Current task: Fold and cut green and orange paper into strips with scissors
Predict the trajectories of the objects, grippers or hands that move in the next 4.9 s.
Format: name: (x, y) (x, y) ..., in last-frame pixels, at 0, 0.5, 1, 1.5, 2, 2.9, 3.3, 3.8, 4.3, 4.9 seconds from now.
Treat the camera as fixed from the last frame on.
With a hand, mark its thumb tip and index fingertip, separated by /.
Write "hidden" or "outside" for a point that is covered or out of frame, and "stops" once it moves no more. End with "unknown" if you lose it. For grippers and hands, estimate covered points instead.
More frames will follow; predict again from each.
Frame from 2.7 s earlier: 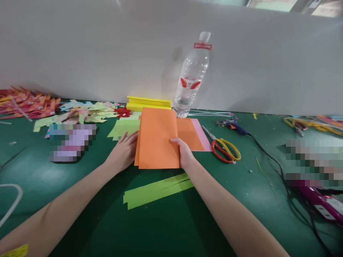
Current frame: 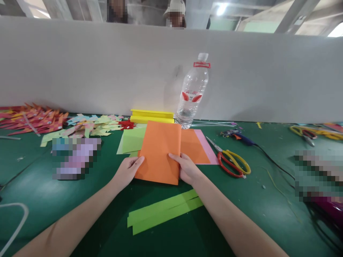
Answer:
folded orange paper: (160, 152) (161, 152) (161, 152) (159, 150) (160, 151) (156, 143) stops
right hand: (170, 154)/(167, 151) (170, 153)/(167, 151) (170, 153)/(168, 151) (168, 157)/(165, 152) stops

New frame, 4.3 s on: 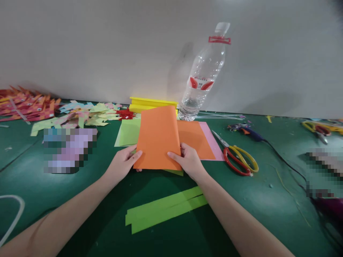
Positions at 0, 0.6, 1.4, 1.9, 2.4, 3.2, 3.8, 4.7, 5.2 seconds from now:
folded orange paper: (158, 138) (159, 137) (159, 137) (161, 137) (161, 137) (161, 138) (161, 137) (160, 137) (153, 127)
left hand: (143, 152)/(145, 147) (140, 149)/(140, 163) (140, 150)/(140, 163) (140, 150)/(140, 163) (141, 151)/(140, 165) (142, 152)/(141, 170) (143, 152)/(141, 169) (144, 155)/(142, 162) (139, 148)/(134, 159)
right hand: (169, 153)/(170, 146) (169, 153)/(170, 146) (170, 154)/(171, 145) (170, 156)/(171, 145) (170, 156)/(171, 145) (170, 156)/(171, 145) (170, 155)/(170, 145) (170, 156)/(170, 145) (165, 159)/(166, 155)

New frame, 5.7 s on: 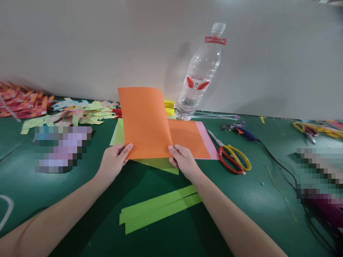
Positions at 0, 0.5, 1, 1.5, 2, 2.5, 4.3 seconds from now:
folded orange paper: (145, 124) (146, 132) (149, 127) (153, 134) (157, 136) (158, 140) (141, 155)
left hand: (133, 146)/(131, 154) (133, 145)/(130, 154) (135, 147)/(125, 157) (137, 148)/(128, 158) (138, 150)/(129, 161) (137, 152)/(131, 159) unknown
right hand: (167, 147)/(173, 156) (165, 151)/(166, 154) (165, 153)/(163, 148) (165, 154)/(165, 152) (172, 144)/(171, 155) (175, 142)/(174, 151) (169, 151)/(174, 138)

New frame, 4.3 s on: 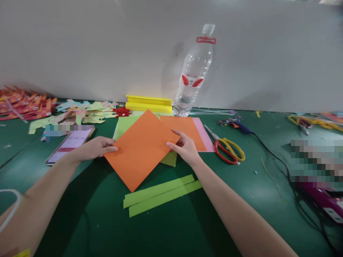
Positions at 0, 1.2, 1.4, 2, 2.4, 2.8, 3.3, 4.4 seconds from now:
folded orange paper: (141, 148) (137, 149) (138, 154) stops
scissors with red and yellow handles: (222, 144) (222, 144) (222, 144) (220, 142) (219, 142) (219, 139) (200, 155) (198, 166)
right hand: (167, 143)/(171, 132) (171, 144)/(166, 142) (180, 144)/(173, 140) (224, 148)/(221, 141) (220, 146)/(225, 142) (219, 144)/(225, 137) (199, 165)/(200, 148) (205, 177)/(197, 161)

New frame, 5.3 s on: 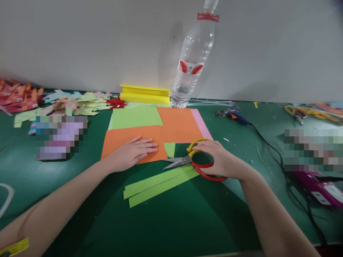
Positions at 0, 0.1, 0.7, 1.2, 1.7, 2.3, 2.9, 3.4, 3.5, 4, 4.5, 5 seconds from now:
folded orange paper: (134, 145) (134, 145) (137, 148) (138, 148) (140, 154) stops
scissors with red and yellow handles: (193, 161) (192, 160) (185, 162) (187, 162) (188, 162) (187, 164) (179, 170) (178, 170) (178, 171) (172, 174) (170, 175) (173, 172)
green paper strip: (165, 187) (165, 187) (165, 187) (165, 187) (165, 187) (165, 187) (154, 195) (154, 194) (154, 194) (147, 203) (147, 204) (151, 201)
left hand: (146, 153)/(157, 150) (146, 152)/(157, 150) (149, 155)/(161, 155) (149, 154)/(160, 155) (145, 154)/(153, 145) (149, 156)/(157, 148) (149, 156)/(157, 148) (149, 156)/(157, 148) (149, 156)/(157, 148) (149, 156)/(157, 147) (151, 154)/(158, 147) (143, 143)/(149, 141)
right hand: (200, 167)/(191, 153) (200, 167)/(190, 152) (192, 169)/(183, 154) (194, 170)/(185, 157) (195, 169)/(187, 155) (193, 171)/(185, 157) (186, 176)/(180, 163) (185, 176)/(178, 164) (186, 177)/(178, 164) (179, 181)/(173, 167) (177, 183)/(172, 169) (180, 181)/(174, 167)

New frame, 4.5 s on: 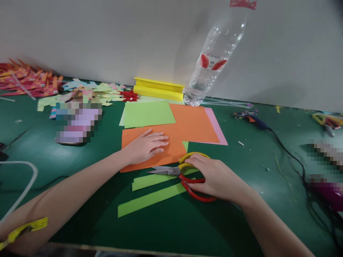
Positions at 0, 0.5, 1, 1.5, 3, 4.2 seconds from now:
scissors with red and yellow handles: (181, 173) (184, 171) (176, 172) (173, 174) (159, 179) (155, 180)
green paper strip: (156, 198) (160, 195) (149, 195) (146, 202) stops
left hand: (163, 150)/(169, 144) (156, 138)/(161, 137) (160, 145)/(165, 138) stops
right hand: (188, 182)/(183, 168) (191, 180)/(185, 166) (181, 182)/(177, 165) (178, 184)/(174, 166) (165, 190)/(162, 170) (159, 190)/(160, 173)

